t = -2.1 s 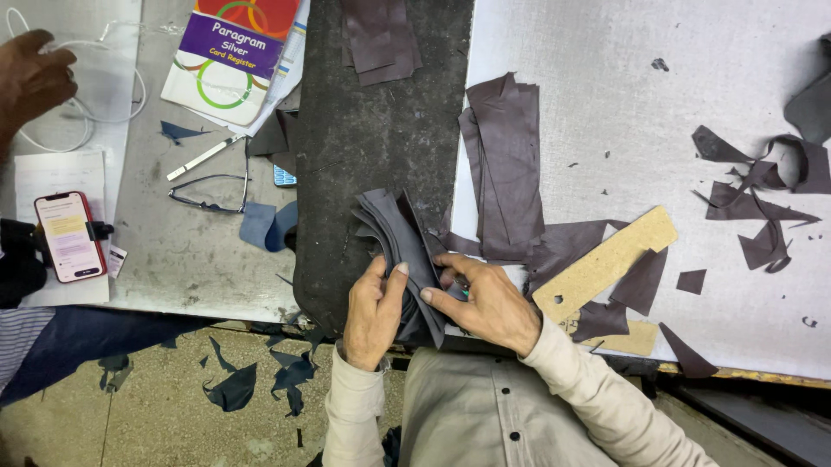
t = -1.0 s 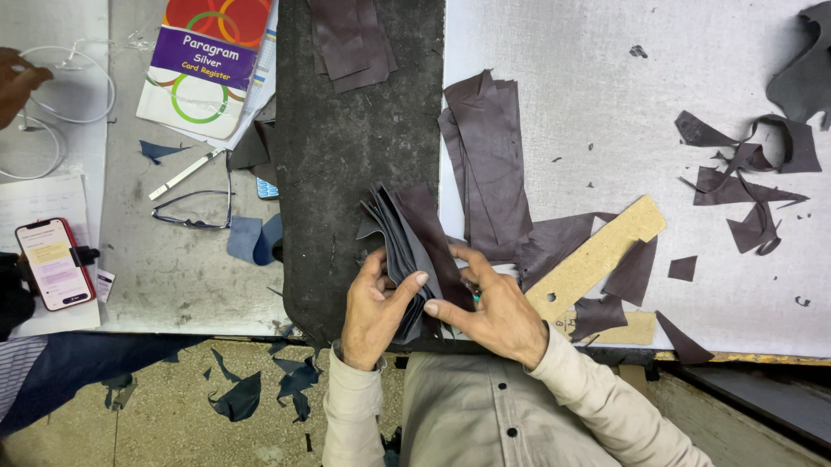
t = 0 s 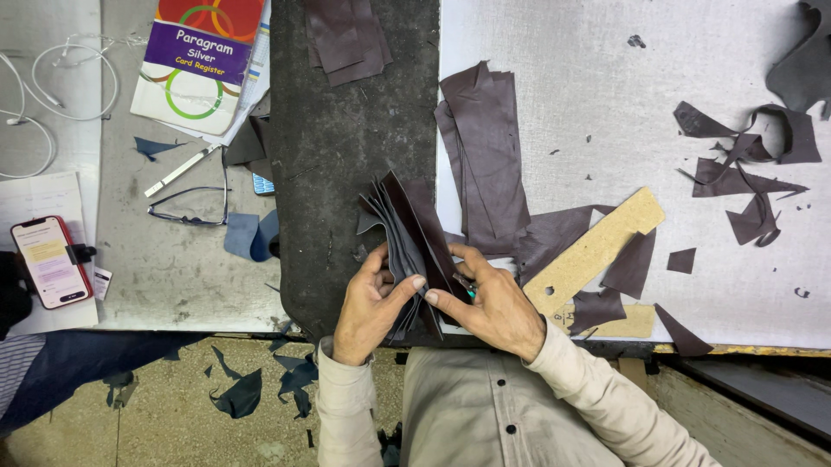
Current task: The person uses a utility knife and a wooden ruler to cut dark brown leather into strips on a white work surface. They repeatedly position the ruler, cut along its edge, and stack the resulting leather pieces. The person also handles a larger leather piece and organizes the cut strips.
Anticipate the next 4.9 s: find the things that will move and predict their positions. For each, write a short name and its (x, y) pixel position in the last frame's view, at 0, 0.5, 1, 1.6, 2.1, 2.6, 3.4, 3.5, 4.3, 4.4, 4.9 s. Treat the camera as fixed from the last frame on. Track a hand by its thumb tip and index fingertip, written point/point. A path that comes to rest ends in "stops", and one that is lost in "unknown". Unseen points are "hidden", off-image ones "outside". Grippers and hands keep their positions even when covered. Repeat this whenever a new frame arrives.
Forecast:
thick stack of brown leather strips: (408, 253) (407, 250) (408, 249) (409, 250) (410, 251) (415, 243) (485, 169) (476, 173) (467, 168) (472, 175) (517, 207)
teal utility knife: (470, 292) (470, 291) (467, 290) (467, 291) (466, 292) (467, 294) (557, 217) (537, 221) (501, 203) (502, 210) (571, 241)
left hand: (418, 278)/(401, 237) (417, 279)/(402, 239) (416, 281)/(400, 239) (416, 287)/(400, 240) (415, 289)/(399, 241) (414, 310)/(417, 268) (429, 243)/(431, 212) (448, 224)/(449, 199) (462, 216)/(450, 188) (463, 223)/(450, 195) (451, 153)/(425, 123)
right hand: (430, 296)/(451, 244) (434, 292)/(451, 244) (435, 289)/(447, 240) (434, 294)/(451, 242) (434, 297)/(449, 246) (429, 301)/(442, 258) (519, 200)/(500, 164) (500, 193)/(494, 164) (476, 203)/(498, 192) (479, 213)/(497, 206) (528, 234)/(525, 193)

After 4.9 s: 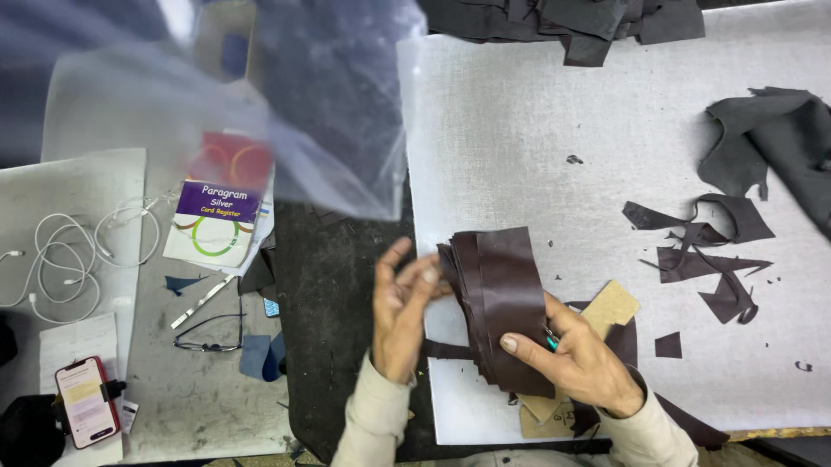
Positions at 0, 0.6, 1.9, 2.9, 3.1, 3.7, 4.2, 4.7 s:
thick stack of brown leather strips: (500, 309) (528, 348) (582, 217) outside stops
teal utility knife: (552, 341) (579, 355) (633, 212) (685, 261) (726, 422) (703, 390) outside outside
wooden ruler template with hole: (597, 320) (597, 320) (597, 320) (597, 320) (596, 359) (564, 338) outside outside
bunch of thin leather scraps: (704, 253) (704, 253) (704, 253) (704, 253) (704, 253) (704, 253) (704, 253) (665, 240)
brown leather offcut: (621, 341) (621, 341) (621, 341) (621, 341) (601, 347) (591, 348) outside (815, 232)
left hand: (429, 275)/(407, 245) (343, 168)/(315, 154) (479, 330)/(446, 280) (491, 322)/(478, 299) (525, 378)/(489, 328) (536, 370)/(501, 333) outside/(803, 224) (640, 270)/(606, 221)
right hand: (510, 339)/(504, 297) (532, 355)/(515, 341) (584, 216)/(572, 206) (652, 250)/(665, 222) (693, 399)/(717, 372) (689, 384)/(690, 383) outside outside

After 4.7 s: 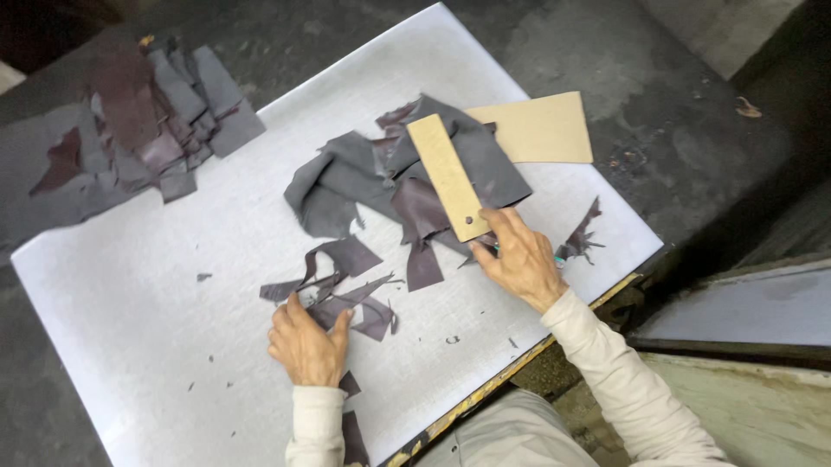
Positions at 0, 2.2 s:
teal utility knife: (558, 259) (353, 271)
wooden ruler template with hole: (449, 178) (507, 185)
large folded grey leather piece: (396, 169) outside
left hand: (347, 315)/(292, 295) (18, 354)/outside
right hand: (476, 247)/(484, 215) (302, 267)/(299, 229)

